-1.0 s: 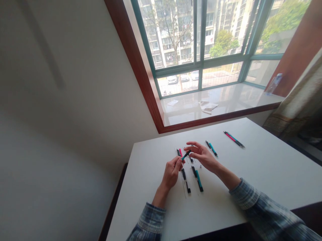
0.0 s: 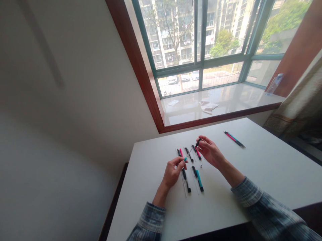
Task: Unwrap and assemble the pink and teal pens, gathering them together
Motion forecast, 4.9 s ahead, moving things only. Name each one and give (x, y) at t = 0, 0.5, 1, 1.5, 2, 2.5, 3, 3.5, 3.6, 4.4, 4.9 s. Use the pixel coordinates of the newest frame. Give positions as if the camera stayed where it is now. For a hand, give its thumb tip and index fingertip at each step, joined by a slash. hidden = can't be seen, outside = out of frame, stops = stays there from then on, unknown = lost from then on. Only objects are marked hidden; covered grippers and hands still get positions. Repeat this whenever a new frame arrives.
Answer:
teal pen barrel: (184, 161) (178, 157) (178, 159) (179, 160) (179, 160) (180, 162) (180, 166) (184, 167) stops
black pen grip: (198, 143) (203, 149) (209, 169) (207, 171) stops
thin ink refill: (190, 153) (174, 152) (175, 150) (176, 149) (177, 150) (182, 148) (185, 151) (192, 158) (192, 158) stops
left hand: (185, 161)/(188, 165) (179, 157)/(180, 157) (179, 157)/(180, 157) (180, 158)/(181, 158) (180, 158)/(182, 158) (183, 160)/(183, 157) (184, 161)/(185, 155) (188, 167)/(190, 161) (188, 166)/(190, 161) (188, 166)/(190, 160) (188, 166)/(190, 158)
right hand: (200, 141)/(199, 137) (203, 152)/(205, 150) (209, 170)/(207, 169) (207, 172)/(203, 169) (206, 172)/(204, 169) (206, 169)/(205, 166) (190, 158)/(190, 155) (197, 153)/(194, 153) (206, 149)/(203, 149) (204, 168)/(202, 166) (203, 169)/(200, 166)

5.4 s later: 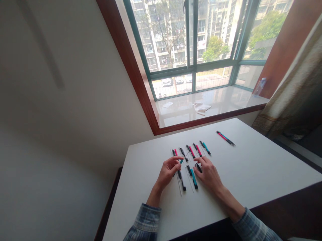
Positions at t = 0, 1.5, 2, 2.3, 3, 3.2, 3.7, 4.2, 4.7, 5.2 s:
thin ink refill: (187, 155) (188, 163) (188, 162) (188, 160) (198, 175) (197, 174) (198, 176) (198, 175) (198, 175) hidden
left hand: (183, 165)/(184, 158) (184, 168)/(187, 163) (184, 169)/(187, 164) (182, 167)/(185, 163) (181, 164)/(183, 160) (181, 164)/(182, 160) (179, 162)/(181, 158) (179, 161)/(180, 159) (178, 161)/(179, 158) (174, 158)/(173, 159)
right hand: (197, 166)/(194, 161) (190, 166)/(187, 165) (188, 164)/(187, 165) (194, 156)/(193, 159) (197, 174)/(195, 173) (196, 173)/(195, 172) (201, 180)/(197, 180) (201, 179)/(197, 180) (201, 179)/(198, 179) (189, 182)/(189, 173)

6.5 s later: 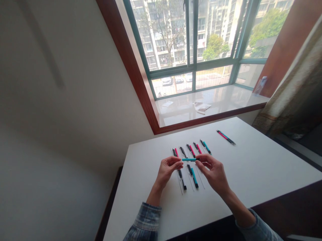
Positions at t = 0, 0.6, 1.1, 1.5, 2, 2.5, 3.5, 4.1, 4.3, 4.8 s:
teal pen barrel: (190, 159) (209, 166) (205, 172) (206, 173) (203, 172) stops
left hand: (182, 162)/(182, 161) (182, 161)/(180, 161) (182, 162)/(181, 162) (184, 164)/(182, 163) (186, 167)/(185, 167) (189, 171)/(188, 173) (185, 167)/(186, 158) (185, 166)/(185, 160) (185, 166)/(185, 161) (180, 161)/(176, 166)
right hand: (197, 161)/(196, 159) (211, 170)/(213, 172) (208, 178)/(208, 176) (208, 176)/(206, 176) (203, 173)/(201, 174) (193, 172)/(191, 172) (202, 171)/(203, 175) (201, 172)/(202, 175) (200, 172)/(203, 176) (215, 137)/(215, 134)

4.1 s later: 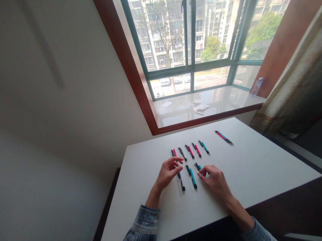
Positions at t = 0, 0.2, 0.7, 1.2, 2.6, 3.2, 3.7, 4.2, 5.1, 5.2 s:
pink pen barrel: (220, 135) (220, 135) (220, 135) (221, 133) (211, 129) (173, 155) stops
black pen grip: (228, 143) (228, 143) hidden hidden (206, 139) (183, 148) (184, 150) stops
silver pen tip: hidden hidden hidden hidden (203, 142) (186, 143) (189, 147) stops
left hand: (183, 167)/(184, 161) (183, 167)/(184, 162) (178, 162)/(174, 167) (178, 161)/(174, 166) (175, 161)/(172, 166) (175, 162)/(175, 154) (176, 159)/(176, 158) (176, 158)/(178, 159) (177, 159)/(177, 164) (175, 158)/(177, 164)
right hand: (199, 172)/(201, 176) (199, 173)/(201, 177) (213, 137)/(213, 135) (221, 138)/(220, 133) (209, 134)/(210, 131) (182, 157)/(176, 152) (193, 145)/(196, 149) (191, 147)/(196, 157) (189, 148)/(193, 155) (189, 148)/(191, 154)

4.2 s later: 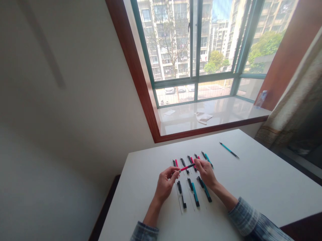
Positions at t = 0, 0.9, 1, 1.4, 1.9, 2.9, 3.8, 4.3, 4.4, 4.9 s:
pink pen barrel: (181, 170) (181, 171) (181, 171) (179, 170) (179, 171) (168, 173) (175, 173) (180, 175) stops
black pen grip: (190, 166) (189, 165) (189, 165) (188, 164) (188, 164) (170, 160) (181, 166) (186, 173) stops
silver pen tip: (195, 164) (193, 163) (193, 162) (192, 162) (193, 162) (206, 173) hidden hidden hidden hidden
left hand: (180, 171)/(181, 171) (180, 172)/(181, 177) (179, 171)/(180, 177) (176, 169)/(179, 178) (176, 170)/(179, 179) (170, 167)/(173, 170) (178, 172)/(178, 180) (183, 176)/(181, 183) stops
right hand: (195, 160)/(201, 171) (194, 161)/(197, 168) (194, 161)/(196, 168) (194, 163)/(191, 162) (192, 161)/(193, 165) (209, 176)/(206, 176) (186, 170)/(198, 173) (186, 166)/(197, 174) (186, 164)/(197, 174) (188, 164)/(197, 173)

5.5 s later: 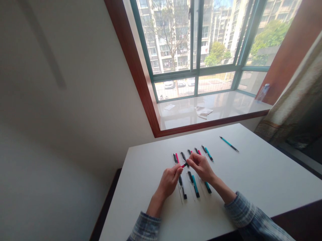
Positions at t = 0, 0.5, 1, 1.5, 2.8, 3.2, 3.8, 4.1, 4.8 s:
pink pen barrel: (181, 167) (179, 167) (180, 166) (180, 166) (180, 167) (180, 166) (167, 161) stops
black pen grip: (185, 165) (184, 163) (184, 163) (184, 163) (185, 163) (188, 158) (204, 146) (209, 153) (212, 172)
left hand: (183, 168)/(179, 177) (181, 168)/(179, 176) (181, 167)/(178, 176) (181, 167)/(178, 176) (181, 167)/(179, 176) (181, 167)/(180, 176) (167, 159)/(171, 165) stops
right hand: (187, 160)/(192, 165) (187, 162)/(186, 158) (187, 162)/(187, 155) (187, 161)/(187, 155) (188, 160)/(188, 153) (192, 157)/(192, 150) (207, 145)/(207, 143) (210, 151)/(208, 149) (210, 172)/(209, 169)

